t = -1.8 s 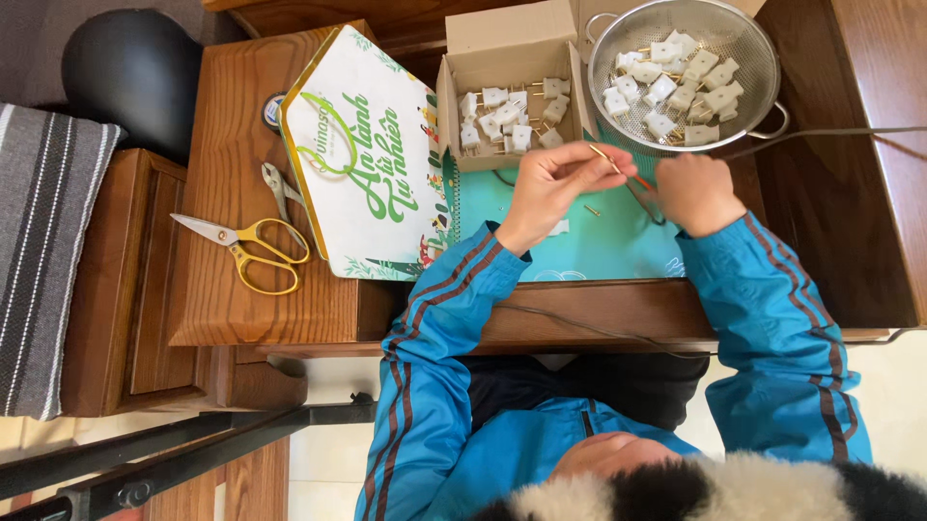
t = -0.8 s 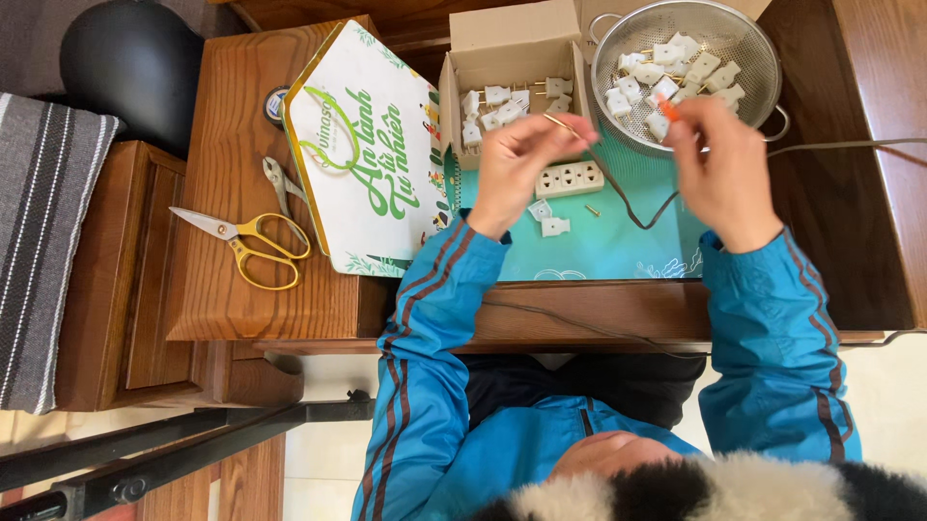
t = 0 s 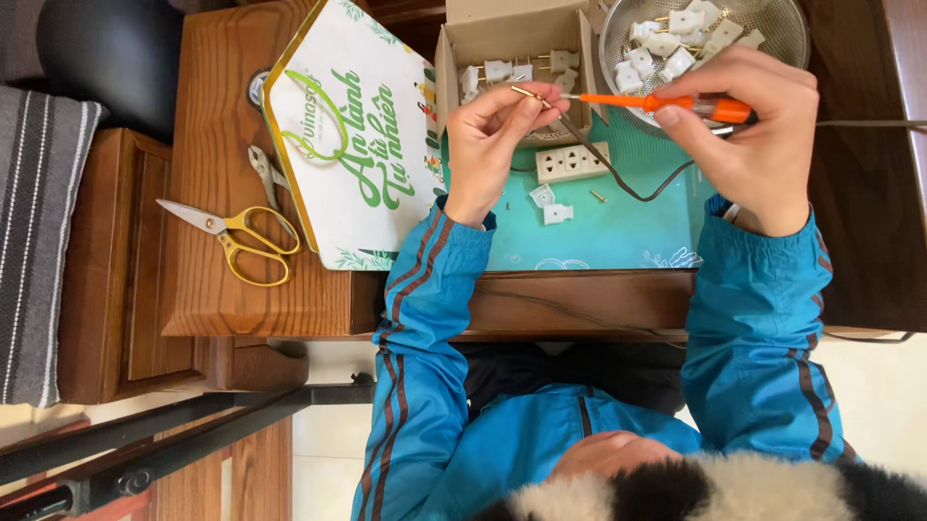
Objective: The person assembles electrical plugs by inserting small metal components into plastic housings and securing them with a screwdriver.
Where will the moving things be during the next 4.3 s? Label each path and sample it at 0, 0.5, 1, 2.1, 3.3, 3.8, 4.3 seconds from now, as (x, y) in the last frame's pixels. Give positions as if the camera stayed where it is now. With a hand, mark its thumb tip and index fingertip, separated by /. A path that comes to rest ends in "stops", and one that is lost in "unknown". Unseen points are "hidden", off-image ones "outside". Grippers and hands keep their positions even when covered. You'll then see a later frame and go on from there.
brass plug pin: (527, 94) (541, 99) (560, 109) (559, 107) stops
left hand: (538, 102)/(550, 94) (550, 109)/(560, 117) (565, 119)/(575, 113) (564, 118)/(573, 107) stops
right hand: (652, 102)/(661, 93) (647, 105)/(651, 97) (647, 115)/(659, 99) (674, 105)/(691, 83) (669, 94)/(696, 78) (669, 77)/(700, 79) (677, 84)/(694, 81)

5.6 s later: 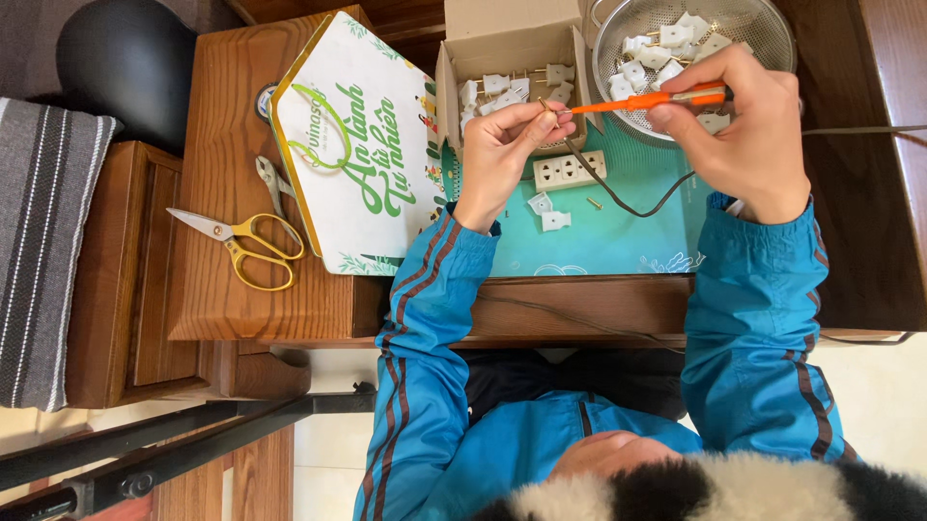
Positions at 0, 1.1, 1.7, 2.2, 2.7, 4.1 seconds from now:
right hand: (651, 105)/(677, 87) (642, 108)/(666, 104) (633, 116)/(647, 100) (638, 121)/(654, 107) stops

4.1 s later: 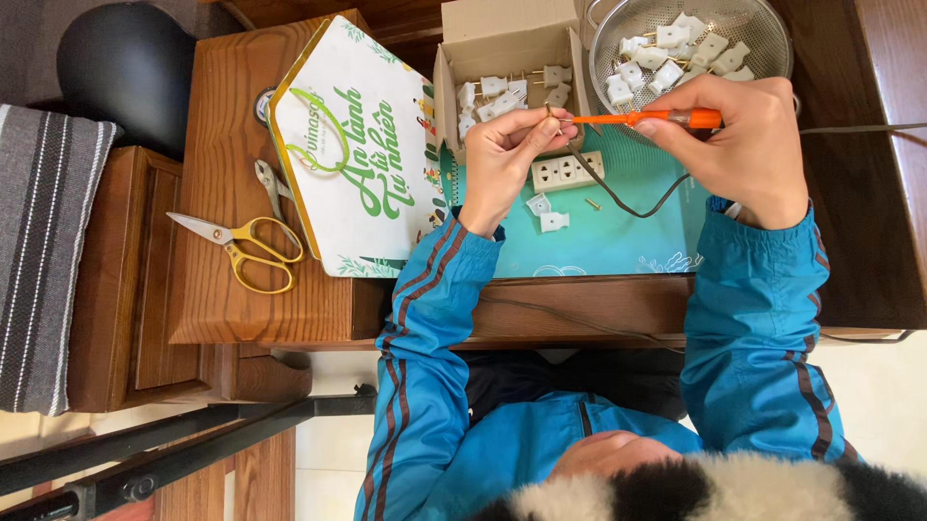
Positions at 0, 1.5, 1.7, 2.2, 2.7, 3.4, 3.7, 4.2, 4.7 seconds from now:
brass plug pin: (552, 114) (550, 112) (551, 111) (550, 111) (550, 110) (550, 109) (549, 109) (547, 107) (535, 98)
left hand: (556, 126)/(562, 110) (555, 124)/(561, 109) (555, 125)/(560, 111) (554, 124)/(560, 110) (554, 124)/(560, 109) (554, 124)/(560, 109) (553, 123)/(559, 107) (551, 122)/(558, 106) (539, 111)/(547, 98)
right hand: (638, 119)/(653, 110) (636, 119)/(652, 108) (638, 119)/(653, 108) (637, 120)/(652, 110) (637, 118)/(650, 110) (638, 117)/(650, 108) (635, 115)/(648, 107) (635, 114)/(647, 107) (629, 112)/(631, 99)

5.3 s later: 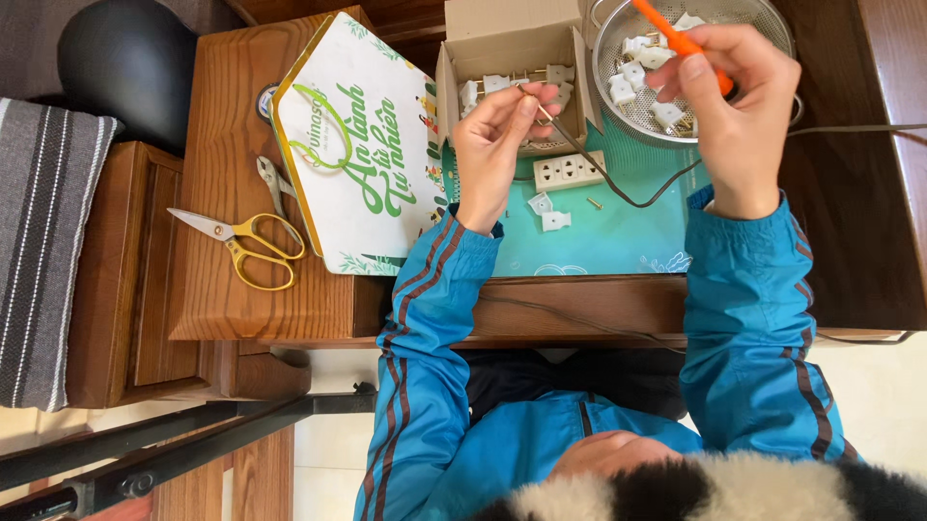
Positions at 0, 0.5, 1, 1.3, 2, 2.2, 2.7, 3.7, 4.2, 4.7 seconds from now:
orange screwdriver: (678, 42) (594, 99) (582, 116) (586, 111) (595, 105) (595, 104) (597, 104) (596, 105) (594, 115) (593, 114)
brown power cord: (640, 205) (693, 166) stops
brass plug pin: (527, 94) (532, 100) (539, 101) (539, 98) (544, 99) (543, 101) (546, 112) (539, 126) (536, 110) (536, 111)
left hand: (531, 103)/(540, 91) (543, 109)/(548, 97) (547, 114)/(549, 103) (547, 111)/(542, 86) (548, 113)/(550, 83) (547, 112)/(551, 96) (550, 120)/(560, 100) (550, 131)/(548, 121) (548, 120)/(548, 106) (545, 120)/(545, 109)
right hand: (689, 51)/(683, 42) (565, 123)/(572, 111) (568, 120)/(575, 126) (571, 118)/(578, 125) (578, 113)/(577, 119) (578, 113)/(578, 120) (579, 116)/(582, 124) (581, 121)/(585, 129) (577, 130)/(580, 124) (577, 128)/(582, 121)

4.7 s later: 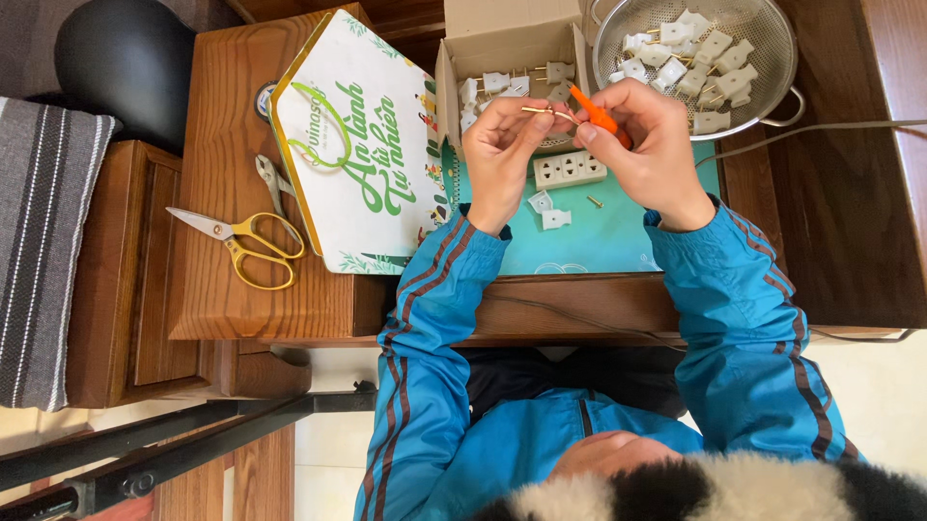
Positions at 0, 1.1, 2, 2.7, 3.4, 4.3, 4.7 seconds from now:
orange screwdriver: (595, 111) (580, 100) (618, 114) (645, 113) (654, 107) (595, 195) (636, 138)
brown power cord: (700, 164) (688, 165) (612, 212) (600, 212) (628, 211) (627, 231) (628, 214)
brass plug pin: (537, 109) (520, 96) (532, 141) (541, 130) (551, 119) (567, 136) (533, 114)
left hand: (547, 118)/(547, 106) (555, 111)/(556, 103) (575, 127)/(576, 115) (572, 135)/(577, 123) (583, 140)/(577, 135) (607, 161)/(607, 145) (559, 119)/(566, 108)
right hand: (579, 126)/(584, 119) (568, 116)/(579, 108) (588, 107)/(595, 112) (614, 94)/(615, 112) (621, 104)/(611, 117) (596, 208)/(611, 192) (621, 152)/(620, 142)

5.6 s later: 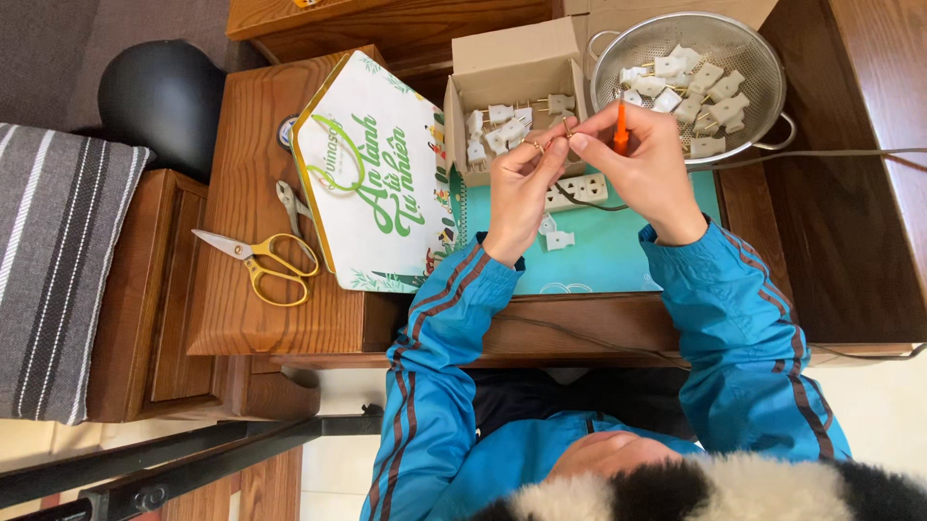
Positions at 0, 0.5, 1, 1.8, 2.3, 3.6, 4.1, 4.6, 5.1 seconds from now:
orange screwdriver: (621, 127) (619, 131) (612, 143) (624, 89) (620, 121) (621, 130) (613, 126) stops
brass plug pin: (533, 145) (531, 154) (521, 145) (495, 122) (494, 124) stops
brass plug pin: (569, 127) (567, 132) (567, 136) (527, 109) (523, 108) (539, 114) (531, 112) stops
left hand: (563, 143)/(567, 123) (568, 146)/(566, 126) (572, 146)/(567, 128) (532, 126)/(532, 111) (524, 124)/(526, 105) (539, 128)/(537, 111) (530, 124)/(530, 109) stops
right hand: (575, 142)/(577, 134) (575, 142)/(574, 139) (580, 134)/(575, 132) (616, 112)/(609, 54) (618, 124)/(617, 114) (624, 127)/(640, 119) (626, 121)/(638, 121) (635, 124)/(650, 101) (631, 125)/(643, 105)

